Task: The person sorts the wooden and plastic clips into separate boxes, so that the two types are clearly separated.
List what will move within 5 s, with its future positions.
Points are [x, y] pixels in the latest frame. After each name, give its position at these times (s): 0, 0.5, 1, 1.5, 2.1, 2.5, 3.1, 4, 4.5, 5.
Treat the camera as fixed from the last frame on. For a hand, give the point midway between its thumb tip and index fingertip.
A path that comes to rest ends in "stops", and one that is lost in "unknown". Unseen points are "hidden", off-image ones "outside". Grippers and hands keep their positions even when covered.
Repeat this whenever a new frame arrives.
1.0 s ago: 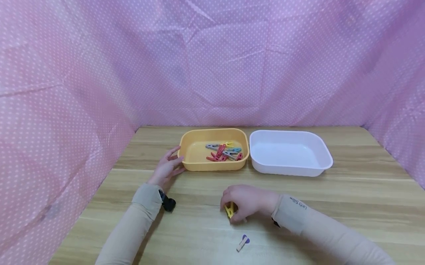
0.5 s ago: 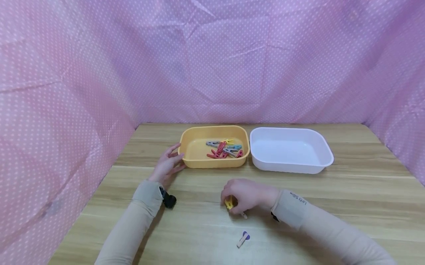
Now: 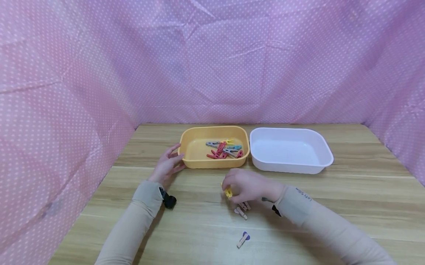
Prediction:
yellow plastic clip: [228, 193] [230, 178] [235, 169] [238, 155] [235, 143] [234, 137] [230, 142] [235, 152] stops
right hand: [225, 198] [229, 187] [234, 175] [238, 163] [235, 149] [232, 143] [229, 143] [236, 147] [259, 148] [296, 150]

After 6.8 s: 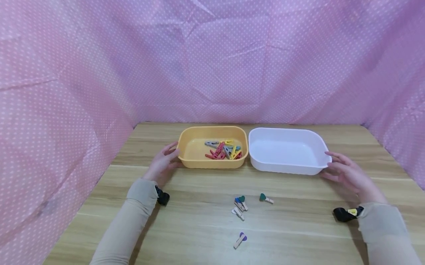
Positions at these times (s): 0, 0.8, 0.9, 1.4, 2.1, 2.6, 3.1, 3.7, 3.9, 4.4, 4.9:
wooden clip with purple heart: [240, 240] [240, 240] [240, 240] [240, 240] [240, 240] [239, 241] [238, 239] [235, 241] [236, 241] [236, 221] [235, 196]
left hand: [176, 147] [202, 161] [210, 169] [235, 212] [245, 244] [242, 250] [239, 250] [235, 249] [236, 249] [238, 229] [239, 201]

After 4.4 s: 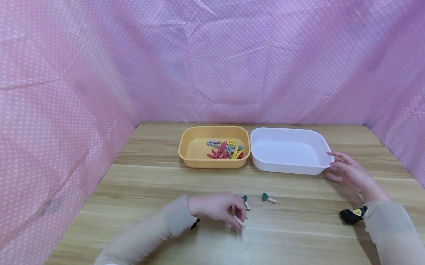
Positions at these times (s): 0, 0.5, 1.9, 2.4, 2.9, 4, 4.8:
wooden clip with purple heart: [238, 220] [238, 196] [261, 151] [263, 141] [266, 143] [261, 159] [261, 159]
left hand: [241, 228] [241, 200] [265, 154] [266, 144] [270, 146] [268, 140] [261, 154]

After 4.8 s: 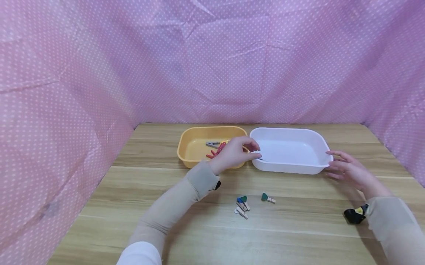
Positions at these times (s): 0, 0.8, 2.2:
left hand: [260, 154] [260, 175] [274, 203]

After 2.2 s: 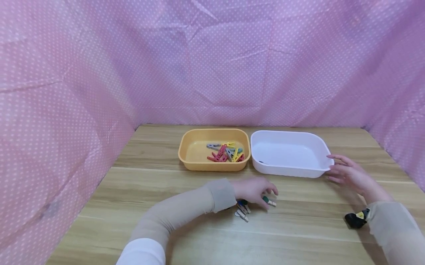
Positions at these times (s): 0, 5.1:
wooden clip with green heart: [269, 201] [257, 149]
left hand: [274, 205] [257, 153]

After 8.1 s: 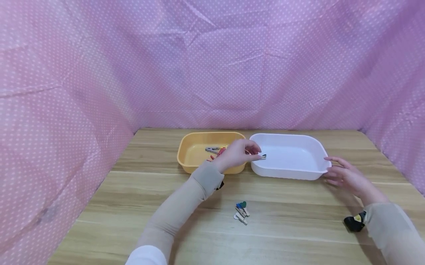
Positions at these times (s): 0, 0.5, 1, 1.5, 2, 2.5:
left hand: [260, 157] [261, 166] [255, 173] [247, 180] [244, 188] [246, 201]

